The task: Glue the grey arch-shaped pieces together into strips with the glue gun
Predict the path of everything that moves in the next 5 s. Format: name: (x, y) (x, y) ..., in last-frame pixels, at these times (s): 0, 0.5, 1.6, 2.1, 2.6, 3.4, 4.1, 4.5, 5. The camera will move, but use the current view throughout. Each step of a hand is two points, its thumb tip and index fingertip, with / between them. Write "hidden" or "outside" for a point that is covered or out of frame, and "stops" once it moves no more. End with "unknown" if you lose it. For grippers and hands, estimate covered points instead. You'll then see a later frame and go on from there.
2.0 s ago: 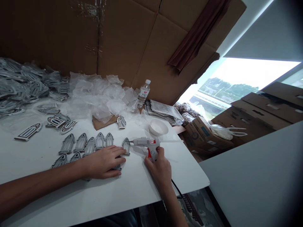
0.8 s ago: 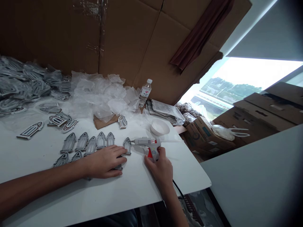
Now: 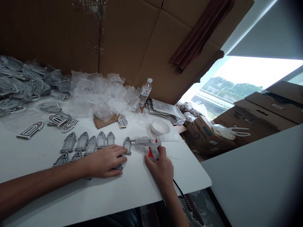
left hand: (121, 172)/(125, 162) (121, 171)/(125, 162) (121, 171)/(125, 162) (121, 171)/(125, 162) (121, 171)/(125, 162) (121, 171)/(125, 162) (124, 149)/(127, 141) (85, 79)/(80, 65) (106, 139)/(112, 121)
right hand: (148, 154)/(156, 150) (148, 155)/(157, 150) (146, 152)/(159, 149) (146, 152)/(159, 149) (148, 150)/(162, 149) (167, 117)/(188, 115) (169, 112)/(191, 111) (163, 129)/(181, 125) (150, 151)/(162, 147)

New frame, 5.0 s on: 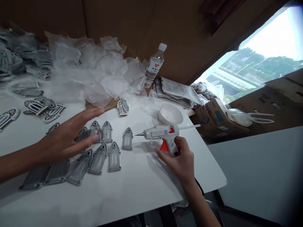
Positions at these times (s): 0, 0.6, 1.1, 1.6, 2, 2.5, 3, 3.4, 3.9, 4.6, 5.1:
left hand: (95, 134)/(103, 111) (94, 148)/(103, 125) (93, 147)/(104, 125) (94, 143)/(106, 124) (94, 143)/(106, 124) (95, 144)/(106, 125) (94, 143)/(106, 127) stops
right hand: (157, 147)/(173, 142) (153, 151)/(168, 146) (152, 151)/(167, 148) stops

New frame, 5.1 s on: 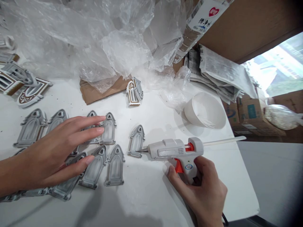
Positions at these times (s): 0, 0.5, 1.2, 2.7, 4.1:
left hand: (88, 150)/(103, 132) (87, 149)/(103, 132) (87, 149)/(103, 132) (84, 156)/(102, 150) (92, 215)/(118, 184)
right hand: (174, 163)/(188, 160) (172, 162)/(188, 158) (167, 164)/(189, 159) (162, 172)/(186, 170) (161, 171)/(186, 172)

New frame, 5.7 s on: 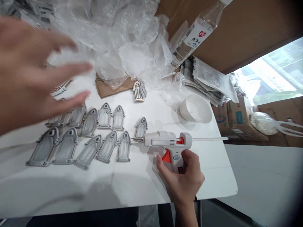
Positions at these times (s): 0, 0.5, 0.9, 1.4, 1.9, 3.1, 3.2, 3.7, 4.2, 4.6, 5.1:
right hand: (162, 152)/(179, 151) (164, 155)/(182, 153) (163, 155)/(182, 153) (160, 155)/(177, 154) (157, 153)/(174, 152) stops

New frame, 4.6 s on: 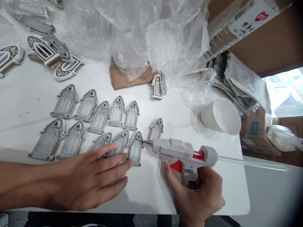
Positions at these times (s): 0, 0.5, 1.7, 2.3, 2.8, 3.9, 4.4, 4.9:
left hand: (113, 187)/(126, 180) (112, 187)/(126, 180) (112, 182)/(126, 173) (112, 183)/(126, 174) (112, 184)/(126, 174) (113, 182)/(125, 169) (113, 183)/(124, 170) (101, 182)/(112, 168)
right hand: (168, 159)/(195, 167) (168, 162)/(193, 167) (171, 170)/(191, 172) (168, 170)/(190, 171) (167, 169)/(189, 170) (171, 170)/(193, 172) (173, 169)/(195, 171) (166, 159)/(188, 165)

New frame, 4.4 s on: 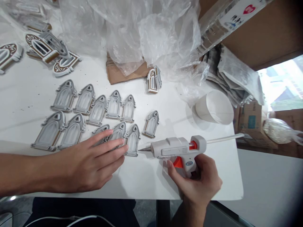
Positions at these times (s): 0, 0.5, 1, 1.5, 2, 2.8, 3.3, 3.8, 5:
left hand: (113, 171)/(123, 159) (101, 170)/(112, 157) (100, 166)/(111, 159) (98, 166)/(112, 160) (93, 171)/(108, 165) (95, 171)/(107, 165) (92, 171)/(107, 165) (95, 172)/(103, 165) (94, 171)/(101, 165)
right hand: (169, 157)/(190, 158) (161, 148)/(182, 151) (156, 147)/(176, 153) (157, 147)/(178, 153) (152, 146)/(177, 152) (154, 147)/(173, 157) (155, 149)/(178, 155) (157, 155)/(176, 154) (149, 154)/(172, 156)

